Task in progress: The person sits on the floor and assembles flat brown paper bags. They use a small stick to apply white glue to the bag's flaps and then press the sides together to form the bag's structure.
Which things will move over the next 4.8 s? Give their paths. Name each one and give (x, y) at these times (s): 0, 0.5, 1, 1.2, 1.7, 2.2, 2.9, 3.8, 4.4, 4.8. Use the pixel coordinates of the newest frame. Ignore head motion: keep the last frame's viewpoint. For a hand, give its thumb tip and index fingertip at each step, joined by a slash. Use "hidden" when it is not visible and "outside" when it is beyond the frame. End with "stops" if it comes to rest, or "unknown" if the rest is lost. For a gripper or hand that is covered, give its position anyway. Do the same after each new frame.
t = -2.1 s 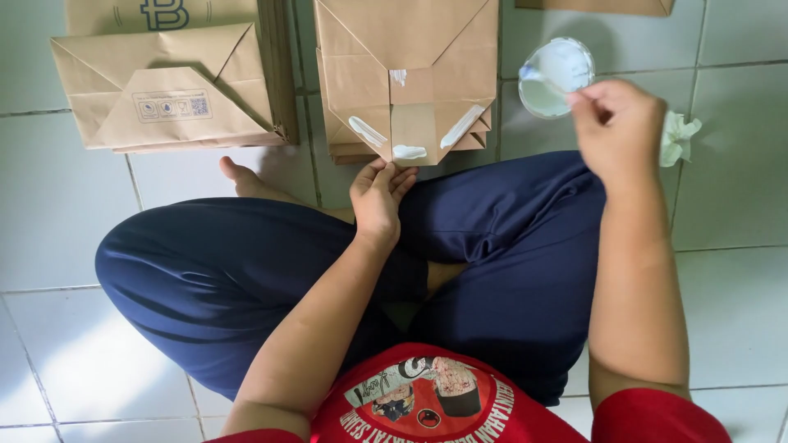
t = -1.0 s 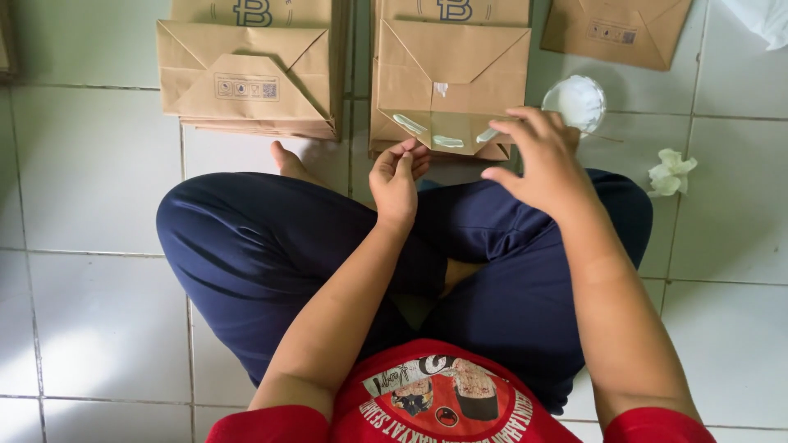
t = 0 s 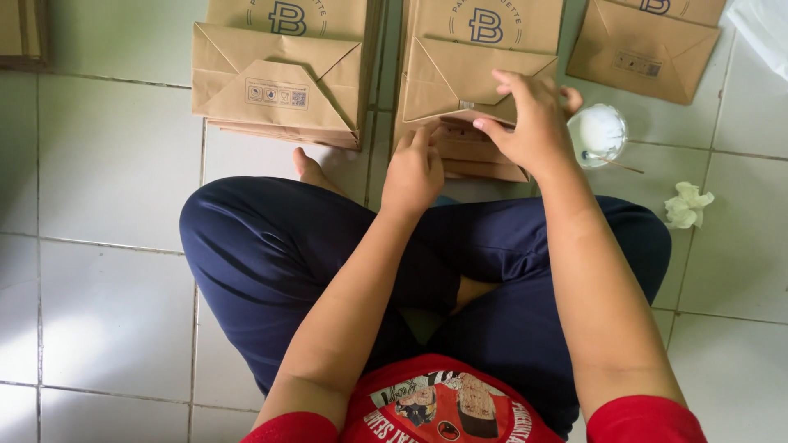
left hand: (426, 152)/(437, 120) (438, 156)/(434, 110) (443, 146)/(451, 108) (432, 158)/(441, 113) (427, 168)/(433, 123) (431, 162)/(432, 123) (488, 170)/(495, 121) (497, 128)/(502, 87) (469, 125)/(474, 90) (450, 114)/(440, 75)
right hand: (476, 122)/(493, 77) (466, 121)/(453, 94) (457, 133)/(453, 92) (456, 142)/(446, 100) (447, 141)/(432, 109) (461, 108)/(457, 80) (504, 157)/(521, 126) (502, 149)/(517, 117) (478, 133)/(491, 95) (493, 144)/(522, 106)

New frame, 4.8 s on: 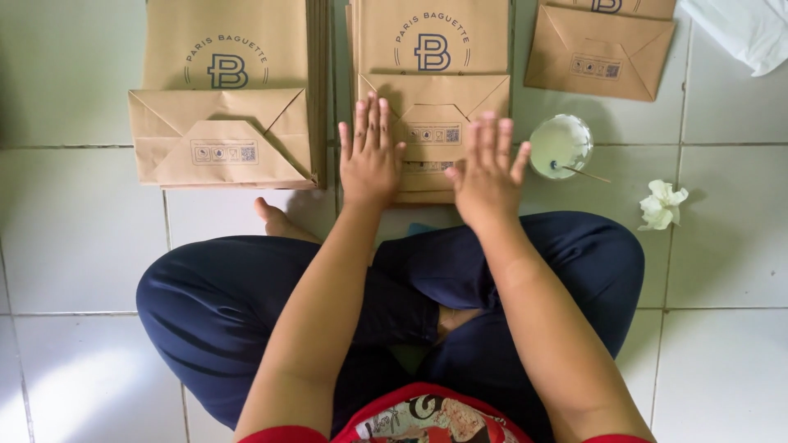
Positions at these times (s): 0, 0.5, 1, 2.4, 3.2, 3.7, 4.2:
brown paper bag: (432, 71) (431, 66) (431, 47) (441, 69) (278, 116) (264, 114) (250, 90)
left hand: (402, 140)/(386, 102) (409, 152)/(395, 114) (362, 118)/(340, 89) (353, 106)/(363, 104) (154, 118)/(180, 120) (173, 129)/(177, 117) (154, 109)/(145, 92)
right hand: (450, 167)/(474, 124) (434, 176)/(449, 142) (495, 115)/(506, 111) (526, 86)/(528, 61) (363, 114)/(368, 93) (332, 125)/(342, 105) (334, 94)/(343, 74)

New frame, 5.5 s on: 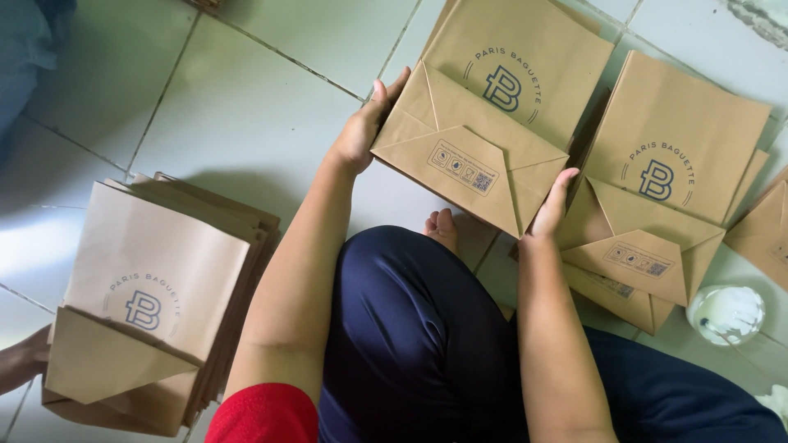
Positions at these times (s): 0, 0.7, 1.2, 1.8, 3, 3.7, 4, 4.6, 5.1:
brown paper bag: (656, 185) (656, 185) (656, 185) (734, 250) (753, 256) (743, 225) (740, 220) (732, 216) (726, 226)
left hand: (378, 78)/(409, 72) (375, 68)/(410, 63) (355, 78)/(395, 71) (599, 272)/(605, 228) (575, 282)/(615, 230) (576, 281)/(611, 223) (572, 278)/(604, 215) (607, 253)/(611, 212) (606, 234)/(596, 192)
right hand: (579, 172)/(546, 155) (588, 159)/(552, 140) (589, 171)/(559, 149) (646, 310)/(675, 275) (690, 295)/(693, 254) (659, 224)/(681, 190) (610, 222)/(614, 185) (630, 204)/(653, 182) (633, 229)/(659, 201)

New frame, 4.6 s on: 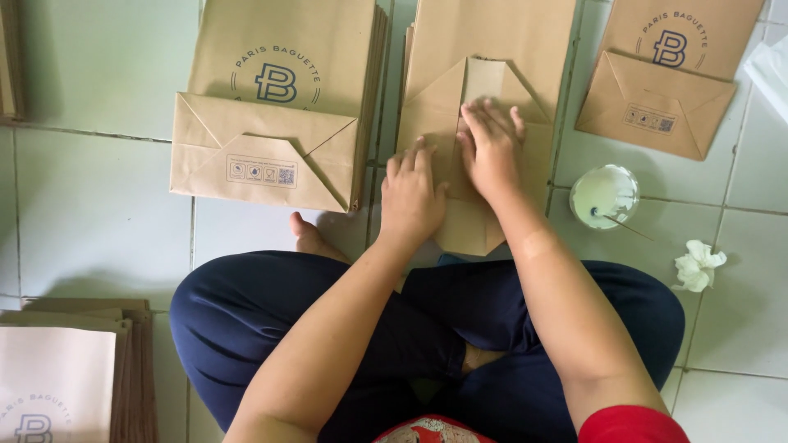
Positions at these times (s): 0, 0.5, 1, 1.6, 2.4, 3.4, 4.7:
brown paper bag: (483, 113) (487, 116) (487, 117) (487, 119) (484, 119) (479, 122) (478, 133)
left hand: (444, 189)/(431, 150) (436, 172)/(410, 138) (445, 170)/(410, 139) (432, 166)/(406, 139) (437, 159)/(406, 139) (404, 162)/(392, 128) (414, 183)/(406, 149)
right hand: (458, 135)/(463, 107) (468, 156)/(479, 122) (461, 157)/(464, 138) (454, 149)/(456, 133) (469, 122)/(447, 120) (454, 198)/(463, 107) (518, 216)/(516, 188)

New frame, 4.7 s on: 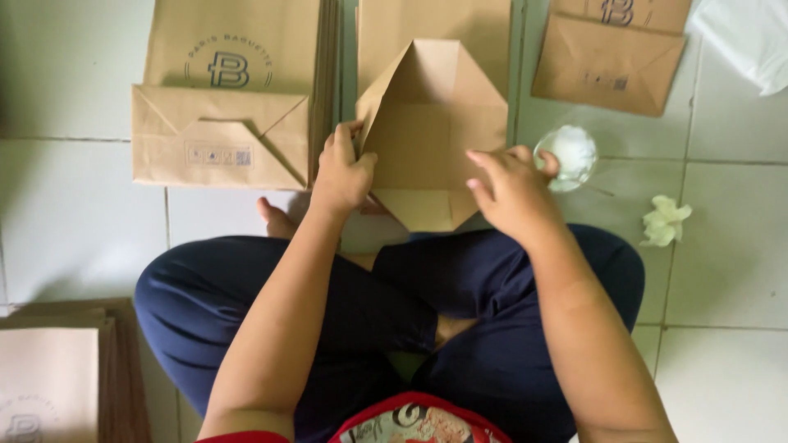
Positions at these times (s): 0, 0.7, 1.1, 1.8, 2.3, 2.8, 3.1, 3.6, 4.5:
small glue stick: (589, 187) (589, 187) (589, 187) (583, 179) (591, 167) (598, 161) (595, 162) (581, 161) (584, 168)
left hand: (368, 158)/(360, 127) (363, 126)/(355, 124) (364, 124)/(359, 107) (365, 112)/(375, 89) (351, 121)/(359, 102) (353, 126)/(363, 109) (352, 125)/(365, 109) (351, 124)/(361, 106) (352, 130)/(363, 112)
right hand: (474, 184)/(469, 156) (400, 189)/(385, 106) (573, 112)/(584, 79) (604, 183)/(605, 185) (603, 177)/(605, 166) (602, 161)/(601, 151) (612, 150)/(616, 143) (604, 155)/(600, 159) (599, 168)/(593, 176)

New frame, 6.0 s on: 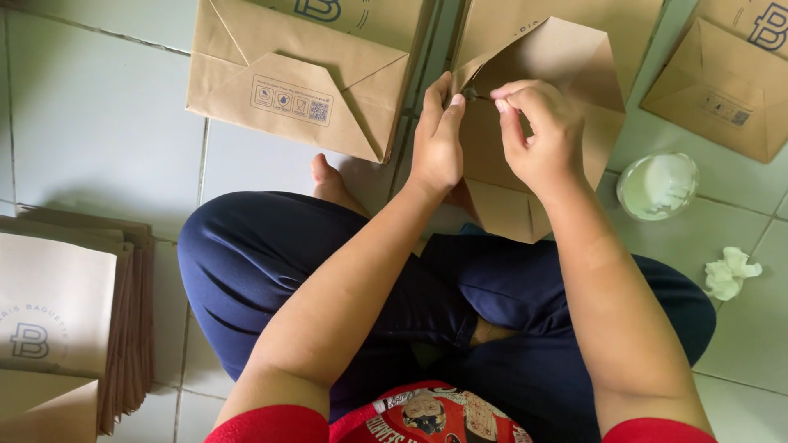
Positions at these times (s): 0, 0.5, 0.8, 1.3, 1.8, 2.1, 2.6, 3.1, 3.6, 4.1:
small glue stick: (488, 97) (483, 114) (480, 125) (482, 136) (480, 129) (491, 114) (491, 96) (480, 132) (484, 132) (495, 107)
right hand: (509, 98)/(503, 109) (504, 109)/(501, 122) (498, 111)/(501, 130) (504, 107)/(513, 124) (500, 102)/(510, 117) (517, 91)/(527, 107) (514, 94)/(514, 110) (494, 113)/(505, 133) (506, 104)/(513, 119) (524, 88)/(534, 103)

